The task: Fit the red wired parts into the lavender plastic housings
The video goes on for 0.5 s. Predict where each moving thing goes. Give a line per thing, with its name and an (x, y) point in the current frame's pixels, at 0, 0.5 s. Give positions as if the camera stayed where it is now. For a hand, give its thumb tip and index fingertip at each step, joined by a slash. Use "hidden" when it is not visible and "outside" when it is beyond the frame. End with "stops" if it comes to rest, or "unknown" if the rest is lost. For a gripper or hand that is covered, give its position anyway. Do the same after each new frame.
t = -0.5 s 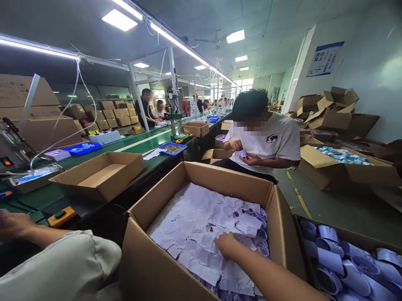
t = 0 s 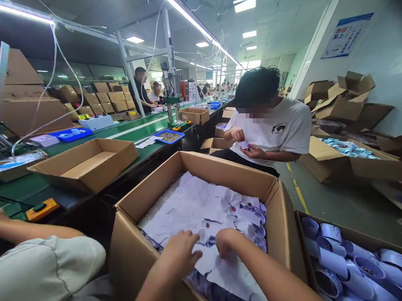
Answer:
torn white paper sheet: (227, 274) (216, 266)
left hand: (200, 254)/(201, 243) (197, 213)/(197, 212)
right hand: (226, 252)/(224, 256) (210, 230)/(208, 225)

